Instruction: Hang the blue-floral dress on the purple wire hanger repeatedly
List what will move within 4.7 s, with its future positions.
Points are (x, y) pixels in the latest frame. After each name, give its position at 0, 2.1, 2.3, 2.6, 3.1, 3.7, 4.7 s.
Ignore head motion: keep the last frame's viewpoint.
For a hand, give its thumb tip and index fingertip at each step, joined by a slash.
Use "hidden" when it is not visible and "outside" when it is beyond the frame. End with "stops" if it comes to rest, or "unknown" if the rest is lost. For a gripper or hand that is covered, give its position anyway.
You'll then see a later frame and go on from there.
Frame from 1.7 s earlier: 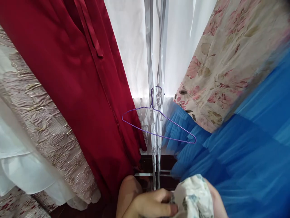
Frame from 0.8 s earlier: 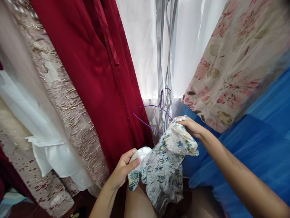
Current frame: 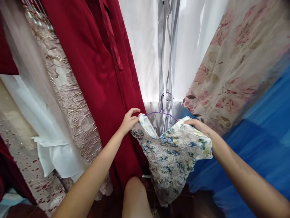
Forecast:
blue-floral dress: (170, 156) (163, 160) (163, 156) (164, 156) (165, 159) (170, 155) (167, 152)
left hand: (141, 118)/(140, 112) (151, 178)/(154, 170) unknown
right hand: (182, 126)/(181, 128) (174, 176)/(175, 176) (177, 176)/(180, 180) (179, 174)/(180, 178) (181, 186)/(183, 193) (176, 183)/(176, 190) (181, 126)/(179, 128)

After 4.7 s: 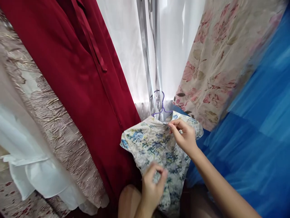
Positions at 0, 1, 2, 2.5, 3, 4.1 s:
blue-floral dress: (159, 154) (168, 153) (161, 186) (180, 183) (181, 186) (154, 163)
left hand: (164, 171)/(164, 177) (117, 135)/(117, 138) (199, 202)/(199, 203) (167, 169)/(172, 171) (153, 187)/(148, 191) (143, 118)/(143, 114)
right hand: (171, 126)/(169, 128) (174, 158)/(172, 160) unknown

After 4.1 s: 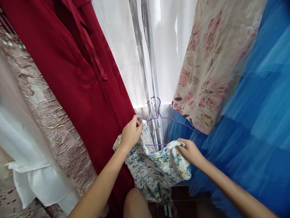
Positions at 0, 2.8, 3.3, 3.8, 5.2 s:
blue-floral dress: (153, 167) hidden (148, 164) (153, 165) (157, 161)

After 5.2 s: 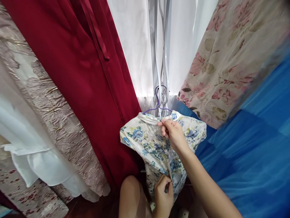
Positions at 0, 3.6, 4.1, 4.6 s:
blue-floral dress: (161, 151) (190, 187) (179, 165) (162, 173)
right hand: (162, 119)/(157, 126) (213, 184)/(219, 185) (194, 116)/(193, 120) (184, 127)/(183, 130)

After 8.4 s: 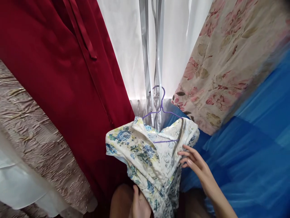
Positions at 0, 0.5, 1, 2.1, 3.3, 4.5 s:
blue-floral dress: (153, 160) (150, 163) (153, 162) (162, 157) (157, 158) (168, 169)
right hand: (188, 160)/(185, 148) (185, 129)/(186, 127) (175, 173)/(173, 172) (158, 191)/(161, 204) (168, 124)/(166, 133) (166, 139)/(165, 143)

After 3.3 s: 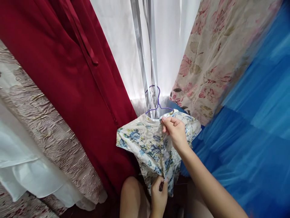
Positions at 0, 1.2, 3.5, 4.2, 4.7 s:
blue-floral dress: (156, 148) (165, 153) (172, 179) (199, 194) (187, 191)
left hand: (165, 181)/(165, 189) (158, 122)/(158, 125) outside/(204, 210) (189, 193)/(191, 193) (162, 211)/(156, 202)
right hand: (163, 117)/(163, 125) (162, 130)/(162, 133) (179, 160)/(174, 167) (200, 189)/(205, 198) (211, 196)/(209, 199)

